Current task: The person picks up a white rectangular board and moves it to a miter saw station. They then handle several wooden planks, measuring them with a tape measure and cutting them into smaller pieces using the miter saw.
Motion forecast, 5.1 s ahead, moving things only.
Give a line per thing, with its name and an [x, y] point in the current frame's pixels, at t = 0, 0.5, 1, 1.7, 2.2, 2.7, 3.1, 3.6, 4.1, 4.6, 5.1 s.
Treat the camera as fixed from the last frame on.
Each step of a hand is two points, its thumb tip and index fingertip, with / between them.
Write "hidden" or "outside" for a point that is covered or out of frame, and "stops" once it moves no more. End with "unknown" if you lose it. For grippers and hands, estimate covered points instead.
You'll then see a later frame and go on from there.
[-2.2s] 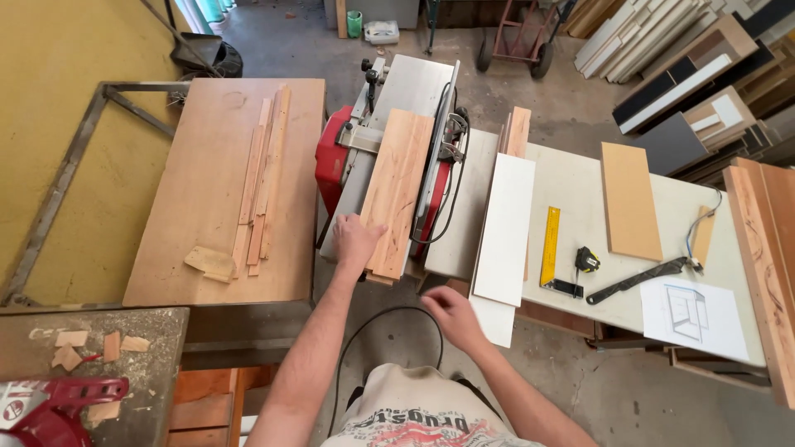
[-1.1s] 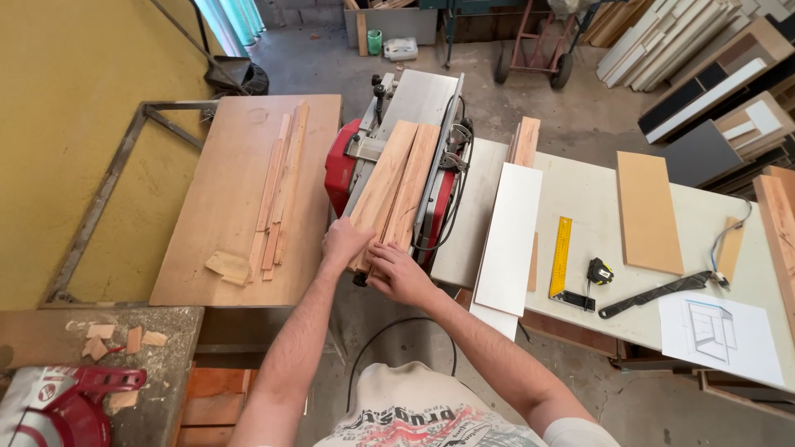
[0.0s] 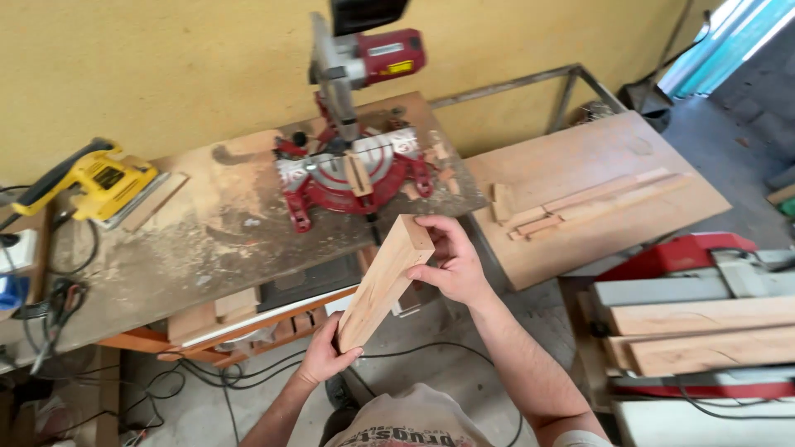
light wooden plank: [384, 283] [259, 263] [265, 222] [283, 191] [287, 196] [288, 194] [292, 192] stops
left hand: [360, 349]/[352, 318] [231, 302]/[263, 313] [240, 266]/[213, 243] [259, 218]/[248, 196] [263, 219]/[253, 195] [267, 218]/[255, 195] stops
right hand: [409, 274]/[420, 224] [311, 196]/[310, 183] [330, 192]/[334, 175] [350, 180]/[358, 168] [319, 165]/[326, 153] [278, 146]/[276, 143] [297, 162]/[300, 155] [305, 165]/[295, 159] [297, 154]/[290, 148] [287, 150]/[281, 143] [266, 148]/[268, 147]

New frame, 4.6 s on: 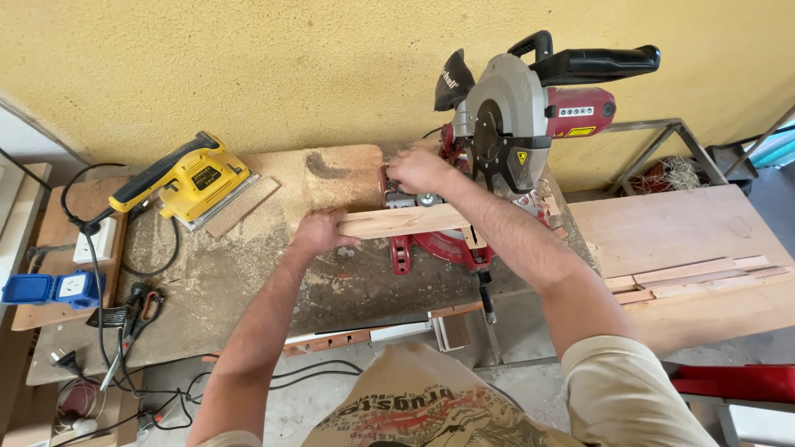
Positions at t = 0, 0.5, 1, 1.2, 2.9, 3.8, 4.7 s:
red and grey miter saw: [502, 140] [502, 140] [502, 140] [502, 140] [507, 146] [499, 186] [502, 186]
left hand: [355, 248]/[344, 220] [357, 247]/[344, 220] [353, 239]/[342, 212] [352, 236]/[342, 209] [431, 226]/[392, 196] [426, 232]/[396, 198] [436, 224]/[394, 200]
right hand: [400, 188]/[394, 180] [381, 184]/[383, 183] [445, 234]/[450, 222] [463, 227]/[469, 208] [577, 92]/[583, 58] [551, 218]/[563, 197] [541, 217]/[558, 197]

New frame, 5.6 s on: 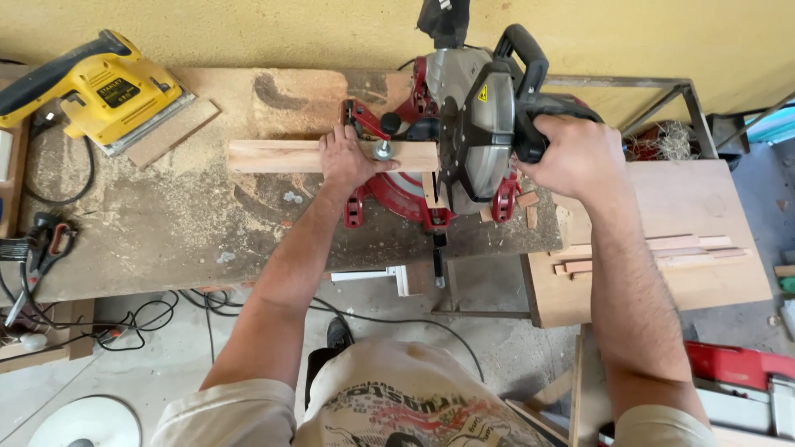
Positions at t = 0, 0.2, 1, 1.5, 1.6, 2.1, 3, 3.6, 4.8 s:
light wooden plank: [330, 156] [332, 157] [329, 156] [330, 155] [329, 155] [336, 154] [315, 231] [393, 300] [399, 307]
red and grey miter saw: [472, 130] [473, 132] [468, 140] [466, 149] [464, 151] [478, 114] [472, 94] stops
left hand: [399, 170]/[353, 139] [399, 170]/[353, 138] [396, 170]/[351, 139] [397, 169]/[352, 139] [396, 169]/[352, 139] [400, 165]/[351, 128] [353, 245]/[321, 201] [385, 289]/[370, 268] [429, 324]/[403, 282]
right hand: [522, 163]/[544, 148] [521, 167]/[543, 153] [504, 188]/[520, 176] [493, 206]/[505, 196] [492, 209]/[505, 197] [553, 57]/[583, 49] [450, 179]/[453, 160] [461, 259]/[442, 243] [497, 298]/[501, 299]

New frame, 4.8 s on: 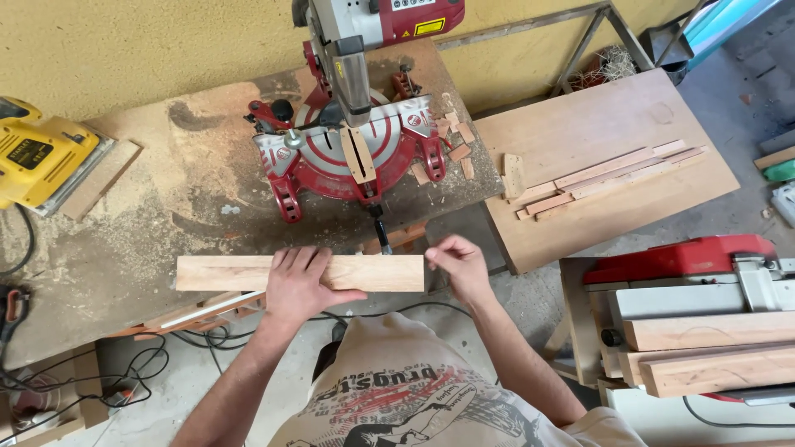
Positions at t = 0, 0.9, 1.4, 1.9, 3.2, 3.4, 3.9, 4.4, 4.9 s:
light wooden plank: [299, 273] [310, 239] [311, 216] [286, 162] [270, 158] stops
left hand: [365, 290]/[328, 257] [263, 253]/[325, 216] [224, 235]/[214, 228] [191, 190]/[188, 189] [193, 201]/[183, 200] [273, 236]/[279, 252] outside outside outside
right hand: [431, 250]/[435, 251] [381, 300]/[388, 258] [382, 225]/[371, 190] [354, 158]/[362, 137] [396, 183]/[399, 178] [415, 258]/[410, 271] outside outside outside

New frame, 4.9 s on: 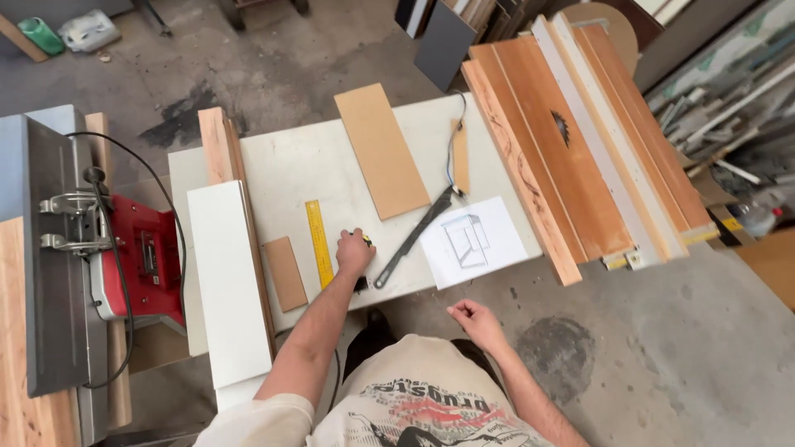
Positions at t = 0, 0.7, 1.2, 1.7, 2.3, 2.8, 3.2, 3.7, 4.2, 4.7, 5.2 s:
black and yellow tape measure: [360, 240] [428, 277] [396, 381] outside outside outside outside outside outside outside outside
left hand: [375, 250]/[360, 236] [423, 289]/[412, 283] outside outside outside outside outside outside outside outside outside
right hand: [452, 313]/[453, 317] [423, 285]/[410, 276] [393, 383]/[381, 398] outside outside outside outside outside outside outside outside

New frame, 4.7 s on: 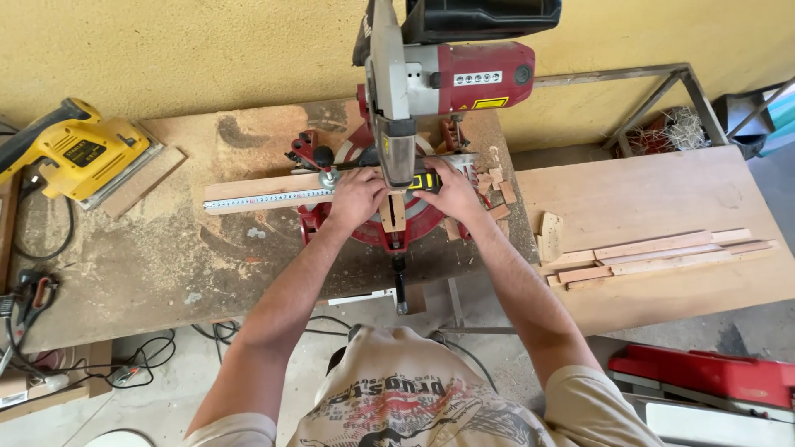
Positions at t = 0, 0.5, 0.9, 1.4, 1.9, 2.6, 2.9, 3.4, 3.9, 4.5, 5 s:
black and yellow tape measure: [424, 181] [423, 180] [428, 180] [417, 187] hidden hidden hidden hidden hidden [424, 194] [403, 231]
red pencil: hidden [487, 195] [488, 189] hidden hidden hidden hidden hidden hidden [434, 169] [414, 207]
left hand: [388, 190]/[383, 189] [387, 188]/[381, 189] [391, 188]/[388, 185] [395, 189]/[392, 184] [396, 188]/[395, 181] [397, 188]/[396, 181] [396, 188]/[396, 181] [397, 188]/[396, 181] [397, 188]/[396, 180] [391, 194]/[387, 188] [407, 230]/[388, 197]
right hand: [417, 199]/[422, 160] [484, 201]/[489, 198] [486, 195]/[485, 187] [414, 182]/[417, 181] [411, 190]/[408, 176] [414, 191]/[411, 175] [410, 189]/[408, 173] [410, 189]/[407, 173] [410, 186]/[408, 169] [421, 200]/[418, 185] [399, 237]/[396, 220]

